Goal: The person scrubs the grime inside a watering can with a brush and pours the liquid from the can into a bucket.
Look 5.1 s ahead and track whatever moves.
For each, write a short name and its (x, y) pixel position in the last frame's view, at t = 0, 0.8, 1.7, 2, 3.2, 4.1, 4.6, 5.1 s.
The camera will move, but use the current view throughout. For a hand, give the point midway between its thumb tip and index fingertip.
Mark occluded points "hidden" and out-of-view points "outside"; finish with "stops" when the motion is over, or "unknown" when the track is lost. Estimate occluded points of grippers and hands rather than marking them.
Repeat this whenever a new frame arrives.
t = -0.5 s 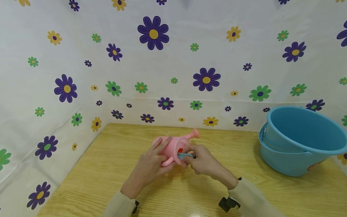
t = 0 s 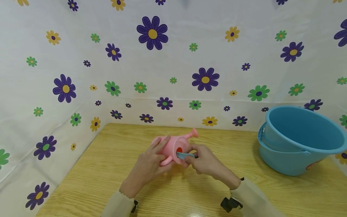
blue scrub brush: (185, 156) (187, 156) (187, 154) (188, 153) (192, 153) (195, 152) (198, 152) (211, 145)
right hand: (178, 154) (184, 154) (186, 154) (188, 153) (194, 151) (198, 151) (201, 151) (215, 145)

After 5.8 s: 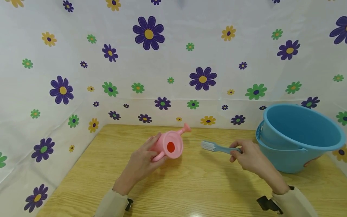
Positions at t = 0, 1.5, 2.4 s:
blue scrub brush: (221, 149) (222, 163) (212, 168)
right hand: (221, 149) (222, 165) (208, 173)

